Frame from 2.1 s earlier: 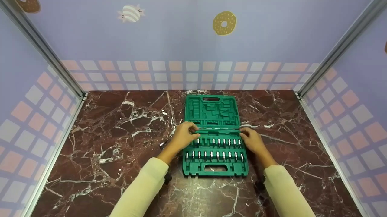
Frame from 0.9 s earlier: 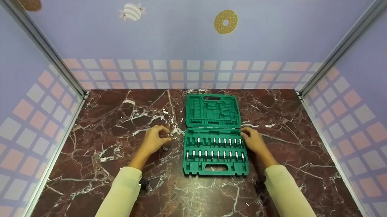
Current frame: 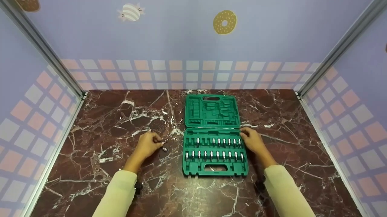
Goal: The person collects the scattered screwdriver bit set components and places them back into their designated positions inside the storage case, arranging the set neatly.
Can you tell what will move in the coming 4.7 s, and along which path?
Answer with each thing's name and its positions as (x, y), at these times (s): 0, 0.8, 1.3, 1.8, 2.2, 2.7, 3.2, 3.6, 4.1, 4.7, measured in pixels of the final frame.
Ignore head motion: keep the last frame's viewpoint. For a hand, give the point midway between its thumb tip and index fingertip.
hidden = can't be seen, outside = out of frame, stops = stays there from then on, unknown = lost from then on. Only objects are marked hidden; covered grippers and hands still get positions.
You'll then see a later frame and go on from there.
silver screwdriver bit socket: (163, 142) (160, 142) (166, 136) (173, 133) (187, 133) (203, 136) (208, 138) (209, 140) stops
left hand: (160, 140) (159, 139) (163, 133) (172, 131) (186, 131) (203, 134) (208, 135) stops

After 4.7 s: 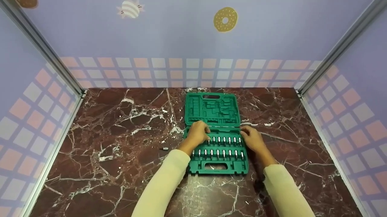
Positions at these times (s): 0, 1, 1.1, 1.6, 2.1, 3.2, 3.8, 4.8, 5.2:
silver screwdriver bit socket: (164, 148) (164, 148) (164, 148) hidden hidden (165, 148) (165, 149) (177, 140) (187, 139)
left hand: (209, 133) (206, 131) (204, 132) (191, 132) (178, 138) (165, 146) (166, 147) (176, 138) (186, 137)

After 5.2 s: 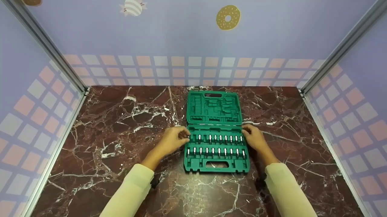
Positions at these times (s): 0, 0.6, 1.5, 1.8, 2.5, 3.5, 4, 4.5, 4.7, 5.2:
silver screwdriver bit socket: (188, 137) (200, 134) (205, 137) (205, 138) (205, 139) (207, 134) stops
left hand: (187, 135) (199, 131) (205, 134) (205, 131) (204, 131) (202, 112) (185, 108) (188, 110) (188, 109) (190, 106)
right hand: (240, 126) (240, 126) (240, 126) (240, 126) (240, 126) (234, 113) (240, 109) (239, 113) (241, 112) (246, 107)

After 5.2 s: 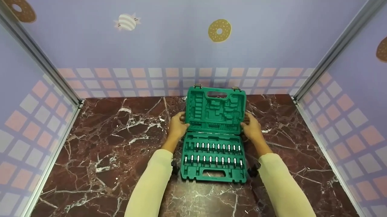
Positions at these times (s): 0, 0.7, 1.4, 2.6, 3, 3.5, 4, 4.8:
left hand: (185, 116) (185, 111) (185, 115) (187, 125) (187, 126) (184, 129) (186, 131) (186, 142)
right hand: (241, 115) (242, 113) (245, 117) (250, 126) (246, 127) (244, 130) (242, 133) (238, 142)

